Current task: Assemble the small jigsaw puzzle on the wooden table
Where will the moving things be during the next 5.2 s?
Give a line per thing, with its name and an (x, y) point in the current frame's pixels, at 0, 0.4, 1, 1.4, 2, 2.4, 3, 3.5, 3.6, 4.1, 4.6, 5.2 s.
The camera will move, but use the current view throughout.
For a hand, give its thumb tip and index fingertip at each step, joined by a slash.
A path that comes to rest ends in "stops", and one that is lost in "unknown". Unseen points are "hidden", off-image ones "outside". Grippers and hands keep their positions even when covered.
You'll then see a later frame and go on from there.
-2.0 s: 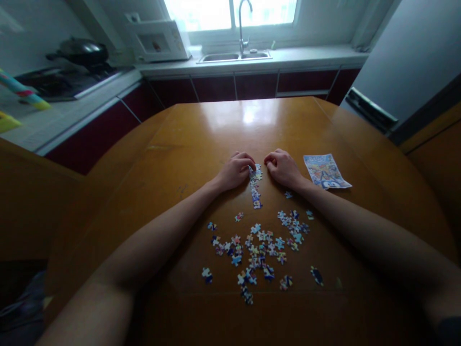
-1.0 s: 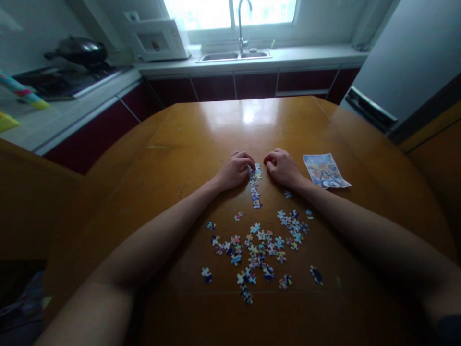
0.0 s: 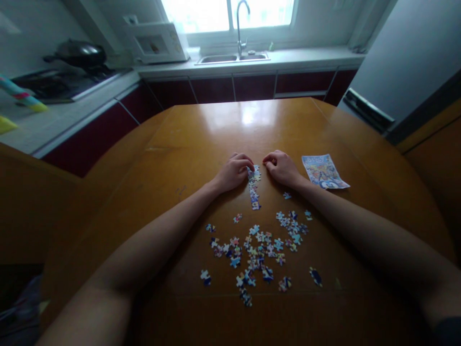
left hand: (246, 169)/(254, 173) (246, 169)/(254, 173) (244, 162)/(252, 168) (242, 196)/(248, 204) (221, 259)/(223, 254) (216, 257)/(213, 249) (210, 229)/(212, 228) (208, 228)/(211, 227) (209, 226)/(212, 226) (217, 228)/(219, 226) (221, 235)/(232, 236) (232, 240)/(229, 238)

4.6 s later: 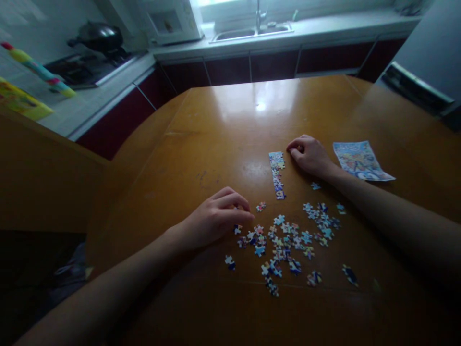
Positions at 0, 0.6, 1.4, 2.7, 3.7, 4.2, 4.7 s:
bright blue puzzle piece: (260, 250) (260, 250) (258, 252) (250, 264) stops
left hand: (245, 222)/(257, 223) (255, 228)/(251, 225) (259, 262)/(264, 249) (261, 256)/(273, 243) (258, 250)/(271, 242) (256, 255)/(270, 241) (256, 235)/(270, 225)

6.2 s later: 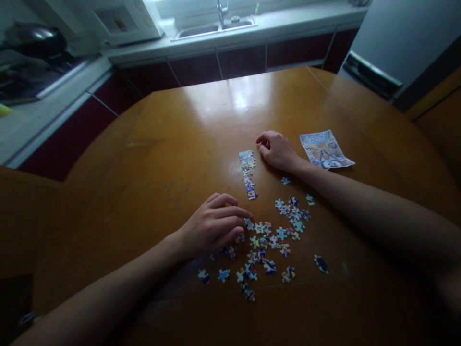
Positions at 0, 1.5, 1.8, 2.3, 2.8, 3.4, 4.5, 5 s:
left hand: (243, 230)/(248, 228) (254, 245)/(256, 237) (254, 241)/(259, 235) (251, 239)/(259, 235) (256, 268)/(266, 252) (253, 250)/(265, 243) (249, 256)/(255, 251) (244, 245)/(251, 245)

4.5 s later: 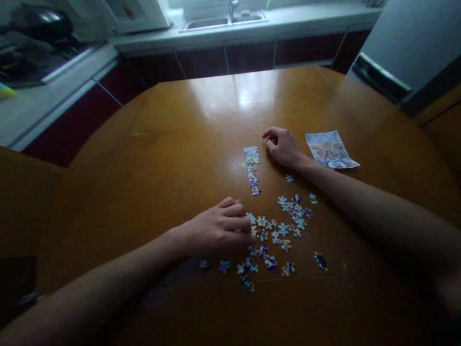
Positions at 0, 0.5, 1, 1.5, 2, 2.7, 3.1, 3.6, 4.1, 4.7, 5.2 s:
dark patterned puzzle segment: (248, 284) (248, 284) (248, 284) (248, 284) (251, 286) (256, 288) (259, 285) (257, 279) stops
left hand: (249, 249)/(255, 245) (246, 238)/(252, 239) (249, 238)/(249, 236) (252, 264)/(248, 261) (252, 290)/(263, 295) (257, 296)/(251, 275) (256, 285)/(253, 276) (248, 231)/(244, 237) (246, 222)/(242, 227) (246, 218)/(241, 225) (244, 216)/(240, 223)

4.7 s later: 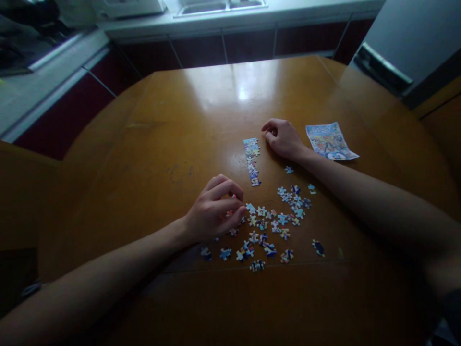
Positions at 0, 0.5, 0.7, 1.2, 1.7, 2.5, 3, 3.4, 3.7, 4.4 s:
pale multicolored puzzle piece: hidden hidden hidden hidden hidden hidden hidden (293, 217) (294, 216) (277, 147)
left hand: (246, 208)/(241, 215) (244, 205)/(239, 212) (244, 206)/(240, 212) (254, 237)/(267, 228) (253, 236)/(268, 231) (238, 193)/(247, 194) (234, 185)/(241, 189) (235, 185)/(242, 191) (233, 185)/(242, 191) (240, 184)/(247, 191)
right hand: (265, 133)/(261, 132) (265, 134)/(261, 132) (266, 133)/(261, 132) (266, 133)/(261, 131) (265, 132)/(260, 130) (266, 130)/(260, 128) (280, 142)/(268, 142) (297, 223)/(289, 220) (297, 222)/(293, 220) (278, 147)/(277, 147)

